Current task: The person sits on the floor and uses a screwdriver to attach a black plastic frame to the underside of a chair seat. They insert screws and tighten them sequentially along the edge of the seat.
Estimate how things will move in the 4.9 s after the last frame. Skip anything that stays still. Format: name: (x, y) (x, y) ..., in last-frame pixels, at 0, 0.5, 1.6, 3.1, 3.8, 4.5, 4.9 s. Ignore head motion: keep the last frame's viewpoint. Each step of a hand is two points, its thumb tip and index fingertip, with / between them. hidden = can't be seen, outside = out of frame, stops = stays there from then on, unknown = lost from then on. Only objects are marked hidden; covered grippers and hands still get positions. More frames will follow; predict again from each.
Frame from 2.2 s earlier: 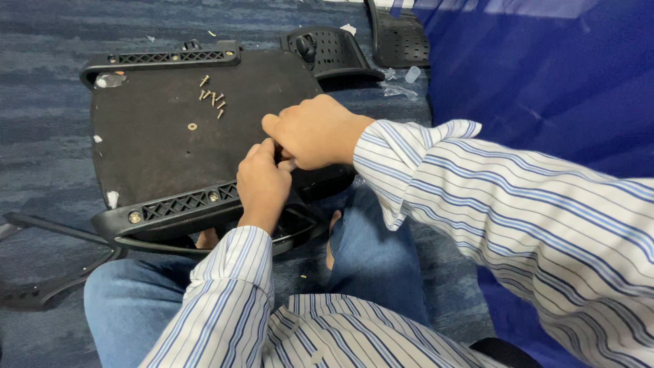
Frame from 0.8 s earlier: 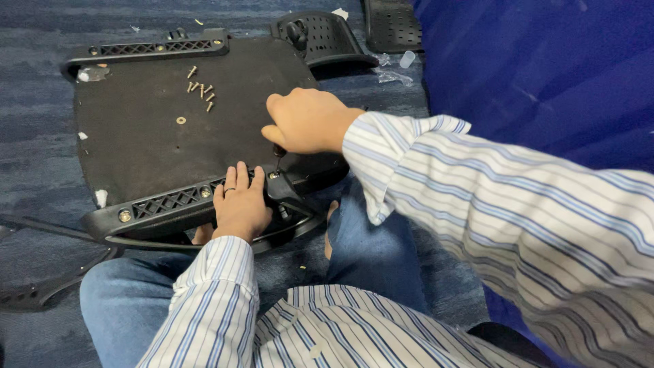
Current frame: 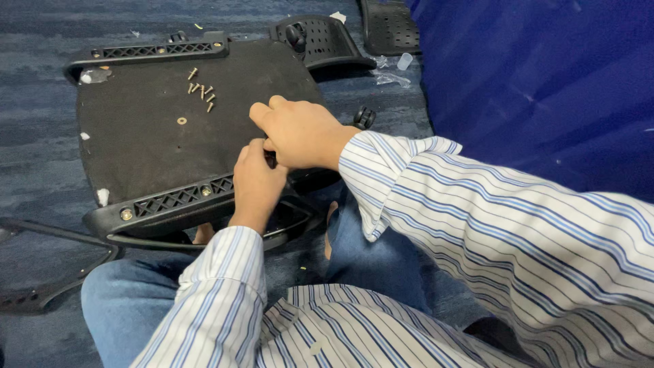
screwdriver with dark red handle: (271, 157) (271, 152) (272, 150) (286, 141) (283, 142) (274, 146) (280, 140)
left hand: (285, 160)/(270, 146) (278, 154)/(274, 141) (282, 150)/(275, 140) (250, 215)/(236, 166) (250, 214)/(236, 166) (261, 200)/(254, 166) (253, 196)/(257, 171)
right hand: (268, 150)/(267, 123) (261, 136)/(276, 122) (263, 131)/(284, 119) (291, 139)/(290, 115) (286, 140)/(282, 117) (274, 133)/(286, 117) (295, 137)/(281, 121)

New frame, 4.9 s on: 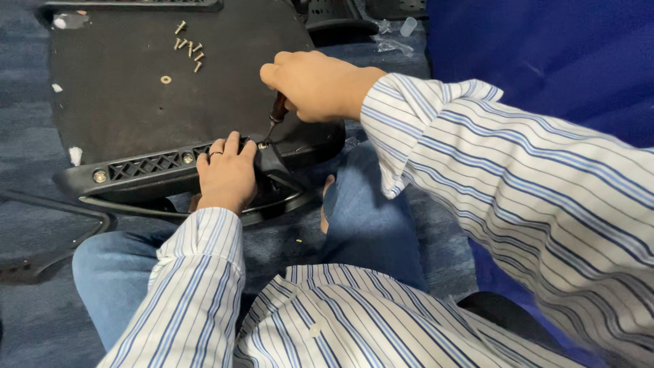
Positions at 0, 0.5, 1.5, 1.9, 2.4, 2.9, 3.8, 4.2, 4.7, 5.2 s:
screwdriver with dark red handle: (278, 110) (262, 122) (264, 119) (264, 118) (264, 120) (270, 117) (281, 112) (273, 109) (274, 113) (264, 124)
left hand: (247, 171)/(251, 144) (247, 182)/(250, 143) (248, 185)/(249, 143) (241, 150)/(226, 159) (228, 150)/(229, 156) (237, 149)/(234, 158) stops
right hand: (294, 108)/(280, 89) (256, 111)/(247, 82) (259, 108)/(264, 83) (258, 105)/(267, 78) (265, 119)/(265, 86) (282, 136)/(258, 98) (284, 108)/(289, 90) (288, 113)/(271, 82) (281, 108)/(283, 76) (258, 116)/(270, 94)

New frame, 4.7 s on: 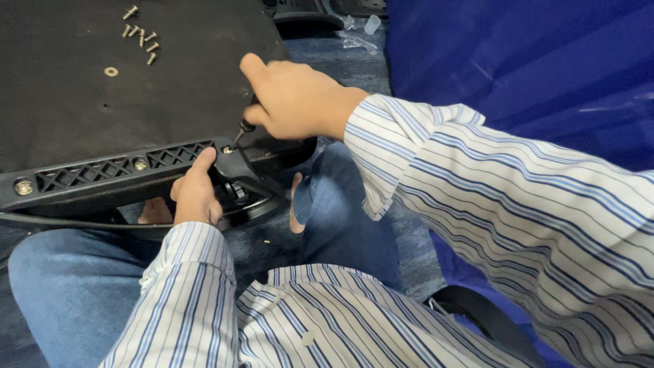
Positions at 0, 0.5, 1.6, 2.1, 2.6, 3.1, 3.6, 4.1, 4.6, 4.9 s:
screwdriver with dark red handle: (248, 121) (237, 133) (234, 121) (236, 121) (237, 119) (231, 134) (239, 128) (228, 132) (238, 128) (247, 122)
left hand: (210, 152)/(202, 166) (212, 153)/(205, 168) (209, 152)/(194, 171) (208, 151)/(194, 171) (205, 151)/(194, 169) (211, 154)/(198, 168) (209, 153)/(195, 170) (205, 154)/(185, 173) (207, 156)/(185, 176) (207, 154)/(189, 171)
right hand: (256, 116)/(259, 81) (231, 124)/(244, 100) (244, 122)/(229, 92) (258, 124)/(235, 90) (248, 120)/(229, 85) (226, 121)/(219, 86) (241, 122)/(240, 87) (215, 120)/(229, 99) (244, 121)/(245, 99) (256, 117)/(246, 86)

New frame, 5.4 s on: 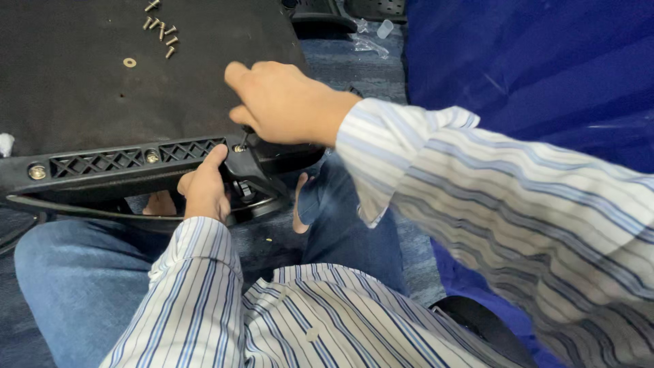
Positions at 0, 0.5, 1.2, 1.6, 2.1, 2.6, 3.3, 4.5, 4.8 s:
screwdriver with dark red handle: (249, 128) (251, 125) (252, 116) (249, 116) (246, 116) (250, 114) (250, 121) (254, 127) (256, 131)
left hand: (221, 149)/(202, 167) (217, 149)/(193, 170) (225, 152)/(191, 180) (266, 122)/(240, 104) (262, 124)/(248, 114) (264, 127)/(247, 115) (264, 120)/(254, 114) (268, 124)/(257, 116) (266, 126)/(261, 125)
right hand: (242, 119)/(244, 86) (251, 110)/(267, 93) (267, 113)/(257, 77) (251, 104)/(267, 84) (254, 112)/(262, 85) (264, 119)/(261, 93) (254, 119)/(259, 96) (265, 129)/(252, 105) (245, 116)/(258, 99)

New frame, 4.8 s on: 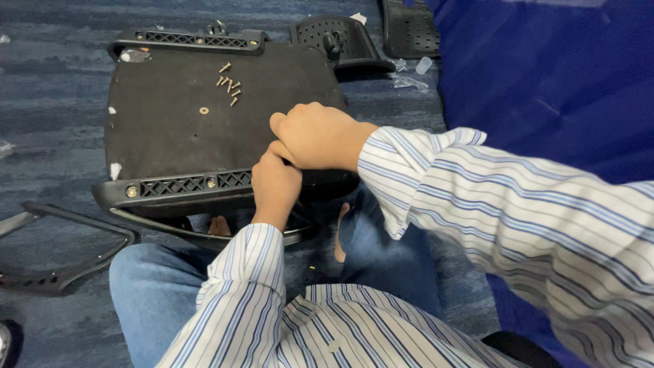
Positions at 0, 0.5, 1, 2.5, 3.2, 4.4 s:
screwdriver with dark red handle: (286, 162) (287, 157) (294, 145) (285, 137) stops
left hand: (295, 156)/(291, 156) (283, 191)/(263, 164) (279, 212)/(268, 169) stops
right hand: (276, 150)/(287, 135) (283, 143)/(298, 132) (308, 143)/(288, 131) (278, 137)/(278, 115) (274, 131)/(289, 115) (282, 141)/(278, 116)

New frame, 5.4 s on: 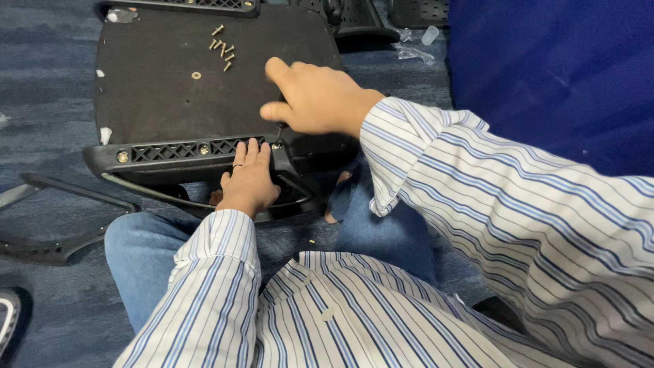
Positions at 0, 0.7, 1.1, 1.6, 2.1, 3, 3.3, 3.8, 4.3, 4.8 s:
right hand: (274, 111)/(280, 88) (291, 119)/(279, 114) (292, 111)/(282, 109) (269, 107)/(288, 88) (267, 107)/(276, 91) (298, 126)/(291, 99) (284, 124)/(284, 109) (313, 122)/(295, 106) (314, 129)/(290, 103) (269, 117)/(288, 104)

